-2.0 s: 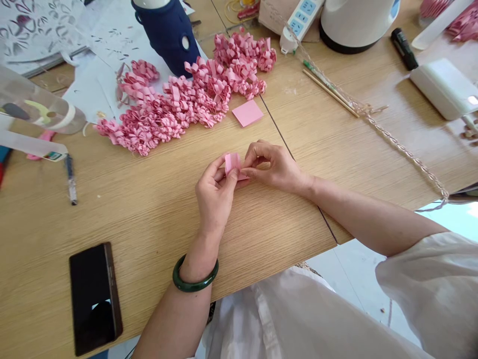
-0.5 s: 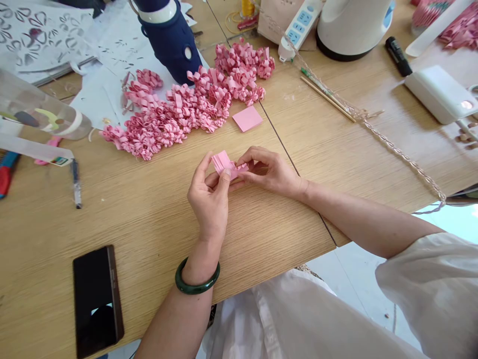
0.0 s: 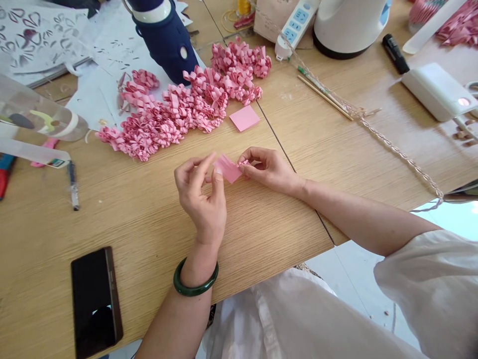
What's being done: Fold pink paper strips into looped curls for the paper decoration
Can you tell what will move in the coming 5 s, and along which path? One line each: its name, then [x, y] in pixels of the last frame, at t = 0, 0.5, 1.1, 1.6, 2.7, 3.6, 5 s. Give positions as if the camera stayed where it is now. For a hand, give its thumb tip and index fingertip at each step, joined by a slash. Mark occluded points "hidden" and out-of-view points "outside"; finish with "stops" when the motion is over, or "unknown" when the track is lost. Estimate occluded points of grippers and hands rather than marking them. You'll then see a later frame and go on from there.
pink fringed paper piece: [229, 170] [231, 171] [240, 172] [241, 172] [238, 171] stops
left hand: [221, 167]/[214, 152] [230, 168]/[233, 164] [229, 167]/[237, 169] [233, 169]/[235, 167] [234, 170]/[233, 171] stops

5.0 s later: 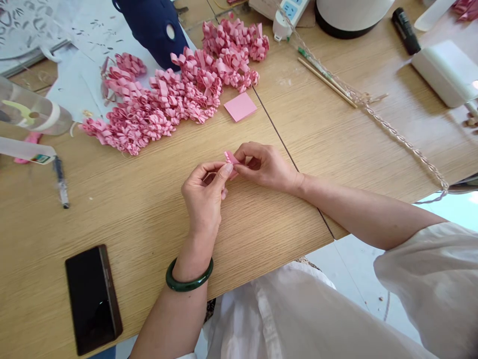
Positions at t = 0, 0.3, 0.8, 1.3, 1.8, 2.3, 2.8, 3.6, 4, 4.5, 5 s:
left hand: [233, 163]/[225, 167] [232, 163]/[225, 168] [234, 166]/[227, 170] [226, 162]/[227, 163] [232, 164]/[232, 158] [231, 165]/[232, 163] [233, 168]/[231, 168] [236, 166]/[230, 174] [240, 167]/[229, 162] [224, 160]/[223, 163] [222, 161]/[220, 165]
right hand: [227, 166]/[236, 168] [227, 159]/[231, 165] [227, 159]/[231, 167] [231, 146]/[237, 161] [230, 152]/[234, 164] [230, 154]/[233, 164] [226, 158]/[232, 169] [226, 161]/[231, 172] [227, 155]/[236, 165] [232, 139]/[240, 153] [230, 166]/[234, 167]

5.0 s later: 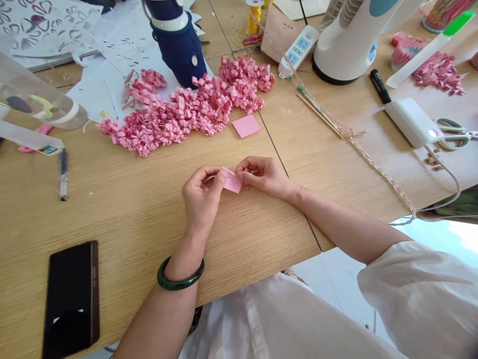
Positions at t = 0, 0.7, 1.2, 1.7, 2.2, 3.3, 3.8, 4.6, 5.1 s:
pink fringed paper piece: [232, 181] [230, 182] [226, 176] [227, 171] [230, 177] [226, 172] [236, 177] [234, 179] [237, 184]
left hand: [227, 170]/[224, 174] [227, 169]/[226, 170] [219, 166]/[217, 163] [234, 173]/[235, 171] [233, 174]/[236, 173] [227, 167]/[228, 170] [240, 175]/[240, 174] [225, 171]/[227, 160] [232, 174]/[236, 173]
right hand: [234, 176]/[237, 177] [230, 177]/[239, 185] [230, 180]/[234, 180] [231, 178]/[234, 177] [231, 179]/[233, 179] [237, 162]/[236, 177] [234, 170]/[238, 172] [234, 175]/[236, 175] [234, 177]/[236, 179]

